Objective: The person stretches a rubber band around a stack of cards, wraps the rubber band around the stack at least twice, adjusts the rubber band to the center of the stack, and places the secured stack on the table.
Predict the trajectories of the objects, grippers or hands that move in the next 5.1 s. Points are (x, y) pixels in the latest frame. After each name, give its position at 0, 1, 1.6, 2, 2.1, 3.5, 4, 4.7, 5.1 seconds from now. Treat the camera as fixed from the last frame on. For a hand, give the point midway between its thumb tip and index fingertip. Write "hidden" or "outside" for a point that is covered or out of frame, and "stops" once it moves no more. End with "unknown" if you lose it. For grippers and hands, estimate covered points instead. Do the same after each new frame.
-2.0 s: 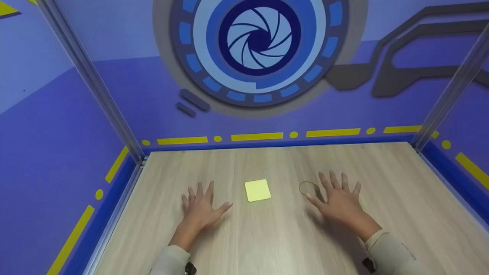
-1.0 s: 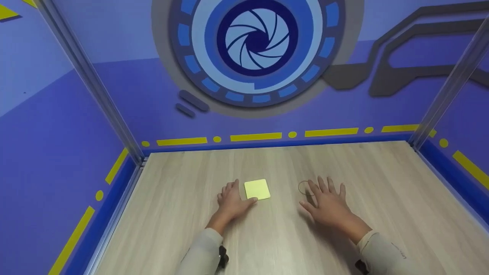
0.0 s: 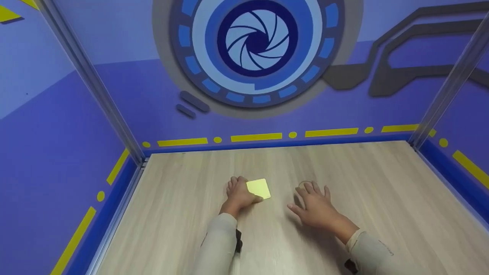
right hand: (295, 199) (274, 188) (268, 194) (272, 192) stops

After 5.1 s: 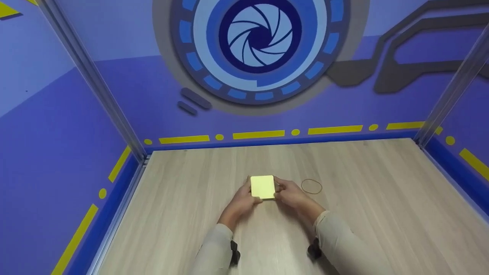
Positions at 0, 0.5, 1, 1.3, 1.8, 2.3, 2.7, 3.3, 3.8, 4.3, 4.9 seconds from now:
stack of yellow cards: (263, 187) (263, 187) (263, 188) (263, 188) (263, 188) (262, 188) (262, 189) (262, 191) (258, 192) stops
right hand: (276, 189) (276, 189) (276, 190) (276, 190) (275, 191) (275, 190) (275, 190) (278, 190) (309, 189) (324, 189) (321, 187)

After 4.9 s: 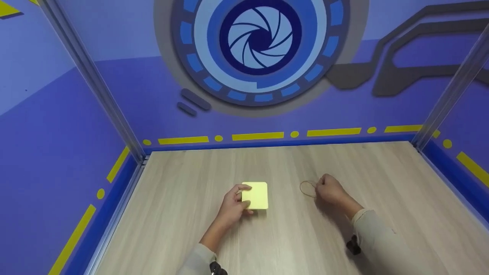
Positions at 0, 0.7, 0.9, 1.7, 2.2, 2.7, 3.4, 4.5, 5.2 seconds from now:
stack of yellow cards: (255, 196) (252, 194) (251, 194) (253, 190) (253, 190) (254, 190) (254, 189) (268, 194) (266, 189)
thin brown rubber band: (309, 189) (309, 199) (310, 192) (308, 183) (300, 185) (301, 185) (301, 188) (283, 189) (275, 187)
left hand: (253, 198) (250, 197) (249, 197) (250, 193) (250, 193) (251, 193) (251, 192) (266, 197) (260, 189)
right hand: (320, 189) (317, 202) (315, 193) (307, 178) (299, 185) (300, 181) (299, 182) (280, 190) (274, 196)

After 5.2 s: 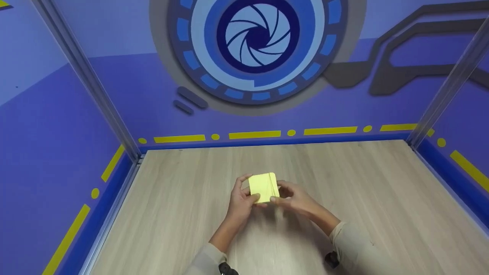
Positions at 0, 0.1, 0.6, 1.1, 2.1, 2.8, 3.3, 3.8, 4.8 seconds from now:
stack of yellow cards: (264, 188) (262, 186) (249, 173) (250, 174) (269, 189) (269, 195) (266, 190) (260, 180) (253, 180)
thin brown rubber band: (272, 186) (270, 183) (261, 185) (265, 173) (278, 188) (279, 197) (276, 190) (267, 176) (261, 178)
left hand: (258, 187) (256, 186) (243, 177) (243, 178) (264, 185) (266, 191) (260, 187) (251, 184) (246, 183)
right hand: (272, 194) (271, 197) (270, 211) (272, 188) (277, 190) (275, 194) (271, 194) (272, 189) (280, 191)

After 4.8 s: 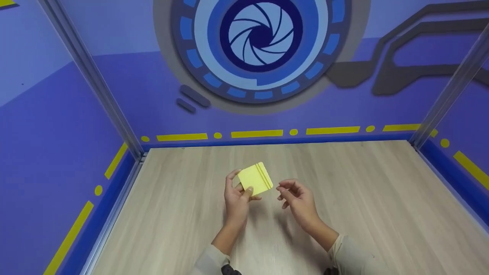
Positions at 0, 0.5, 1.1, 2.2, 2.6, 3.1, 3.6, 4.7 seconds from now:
stack of yellow cards: (255, 179) (266, 187) (270, 190) (266, 184) (265, 183) (266, 184) (267, 187) (272, 192)
thin brown rubber band: (263, 176) (274, 186) (278, 191) (274, 182) (273, 181) (272, 182) (274, 186) (279, 193)
left hand: (248, 182) (260, 184) (263, 184) (258, 182) (258, 183) (258, 183) (260, 185) (267, 189)
right hand: (282, 190) (282, 179) (280, 181) (278, 199) (280, 197) (276, 200) (279, 196) (279, 182)

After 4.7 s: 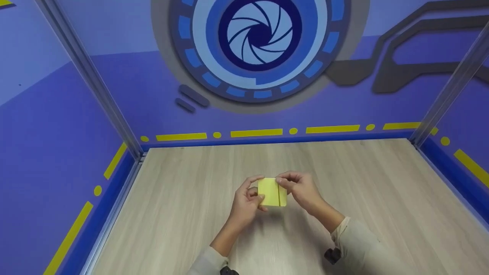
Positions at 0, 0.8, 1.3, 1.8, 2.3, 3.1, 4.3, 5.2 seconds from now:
stack of yellow cards: (272, 192) (264, 184) (266, 184) (266, 185) (272, 194) (271, 192) (268, 186) (273, 197)
thin brown rubber band: (279, 192) (270, 182) (271, 182) (271, 184) (277, 194) (276, 192) (271, 185) (277, 198)
left hand: (266, 189) (257, 183) (257, 182) (260, 184) (266, 191) (265, 190) (260, 185) (267, 194)
right hand: (279, 182) (279, 196) (276, 198) (277, 196) (281, 184) (280, 188) (275, 203) (280, 189)

